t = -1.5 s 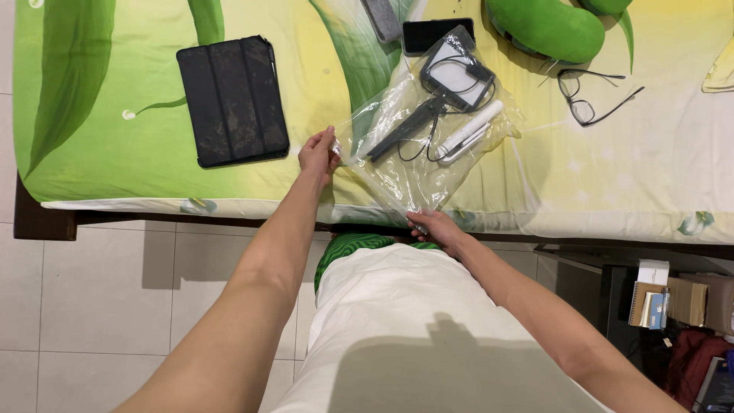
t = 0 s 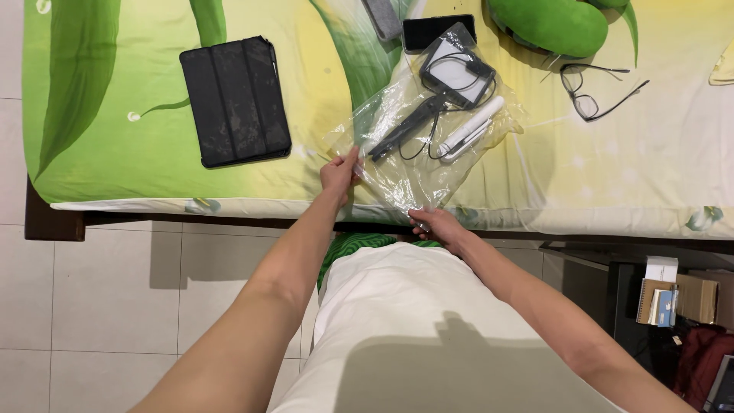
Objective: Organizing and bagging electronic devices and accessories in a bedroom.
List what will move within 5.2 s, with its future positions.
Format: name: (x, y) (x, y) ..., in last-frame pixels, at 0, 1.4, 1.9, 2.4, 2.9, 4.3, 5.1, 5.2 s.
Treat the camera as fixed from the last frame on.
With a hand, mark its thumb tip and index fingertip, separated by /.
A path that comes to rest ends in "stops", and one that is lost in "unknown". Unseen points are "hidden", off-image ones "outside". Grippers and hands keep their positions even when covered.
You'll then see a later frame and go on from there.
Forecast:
left hand: (356, 148)/(358, 161) (382, 182)/(382, 183) (387, 180)/(388, 185) (384, 185)/(387, 191) (396, 194)/(397, 196) (391, 189)/(392, 191) stops

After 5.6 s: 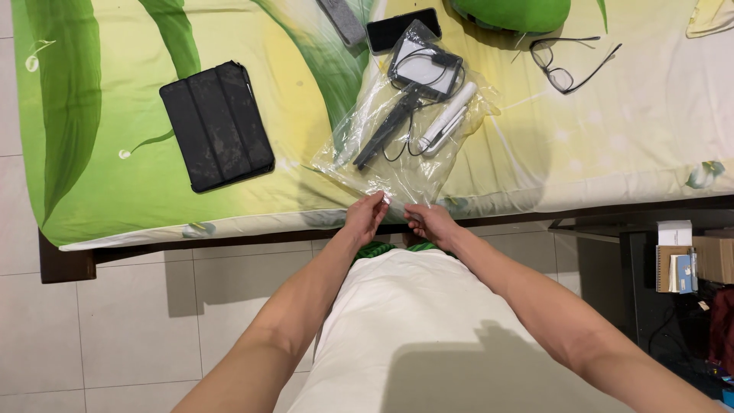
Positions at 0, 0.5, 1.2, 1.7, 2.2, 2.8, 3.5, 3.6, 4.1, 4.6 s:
left hand: (379, 193)/(382, 193) (382, 193)/(386, 195) (382, 193)/(385, 194) (383, 192)/(387, 193) (382, 190)/(384, 192) (378, 191)/(380, 191) (374, 185)/(376, 186) (372, 185)/(375, 188) (363, 179)/(364, 184) (356, 177)/(358, 182)

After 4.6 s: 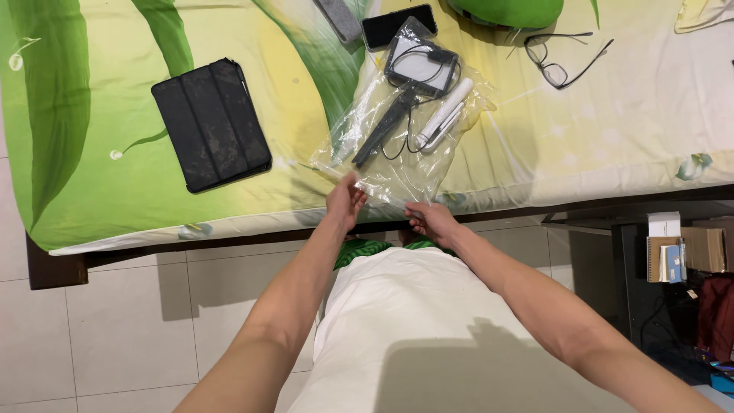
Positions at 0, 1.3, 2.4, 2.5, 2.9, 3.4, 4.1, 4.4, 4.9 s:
clear zip bag containing electronics: (404, 114) (406, 113) (499, 169) (537, 208) (607, 251) outside outside (733, 344) (728, 348)
left hand: (353, 175)/(355, 179) (362, 171)/(370, 180) (375, 119)/(411, 144) (405, 120)/(434, 146) (604, 170)/(608, 211) (703, 172)/(694, 207) (708, 267)/(699, 254) (698, 300)/(698, 285) (684, 307)/(677, 283)
right hand: (410, 205)/(408, 211) (411, 202)/(410, 210) (624, 162)/(593, 180) (716, 179)/(669, 181) outside outside outside outside outside

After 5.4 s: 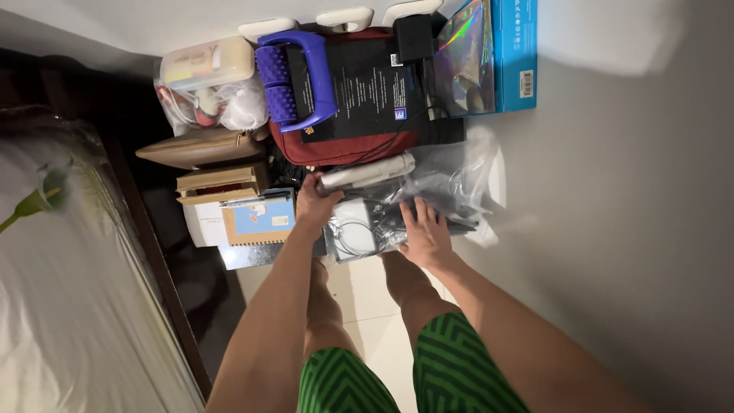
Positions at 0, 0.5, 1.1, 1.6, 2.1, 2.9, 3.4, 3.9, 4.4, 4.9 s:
clear zip bag containing electronics: (407, 197) (417, 195) (409, 200) (400, 194) (395, 193) (361, 187) stops
left hand: (343, 194)/(328, 177) (374, 219)/(326, 222) (389, 223)/(371, 186) (385, 213)/(375, 173) (382, 211)/(372, 170) outside/(133, 371) unknown
right hand: (402, 244)/(407, 205) (417, 229)/(417, 190) (406, 208)/(422, 167) (399, 193)/(418, 149) (395, 192)/(414, 146) (300, 298)/(294, 272) outside outside outside outside

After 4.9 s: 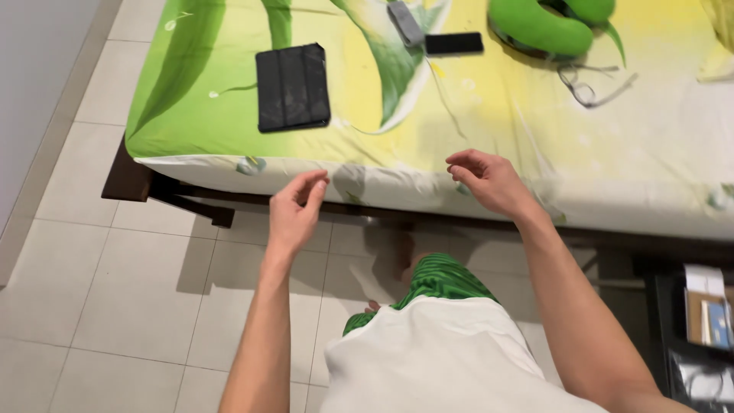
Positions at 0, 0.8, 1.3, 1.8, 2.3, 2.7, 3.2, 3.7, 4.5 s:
left hand: (322, 183)/(323, 171) (294, 129)/(273, 123) (287, 84)/(263, 78) (288, 85)/(269, 68) stops
right hand: (455, 169)/(450, 161) (363, 103)/(369, 96) (319, 74)/(330, 62) (324, 67)/(332, 67) (329, 69)/(332, 66) stops

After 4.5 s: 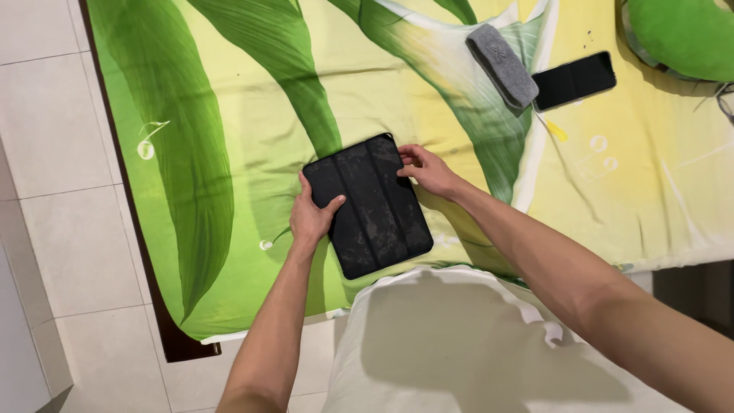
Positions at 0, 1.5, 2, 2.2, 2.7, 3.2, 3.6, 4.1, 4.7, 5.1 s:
tablet in black folio case: (368, 206) (354, 211) (355, 213) (360, 217) (354, 204) (339, 206) (339, 206) (339, 206) hidden hidden
black smartphone: (573, 81) (605, 92) (545, 181) (444, 212) (385, 240) (385, 233) (419, 236) (526, 311) hidden hidden
left hand: (343, 200)/(296, 171) (329, 196)/(286, 172) (324, 221)/(302, 206) (325, 223)/(307, 209) (345, 224)/(309, 201) (329, 219)/(330, 179) (374, 223)/(342, 188) (669, 278)/(703, 249) (700, 165)/(724, 147) outside
right hand: (402, 171)/(398, 152) (560, 114)/(575, 73) (505, 200)/(507, 159) (416, 220)/(412, 181) (409, 221)/(420, 178) (557, 303)/(583, 287) (573, 366)/(581, 358) outside outside outside

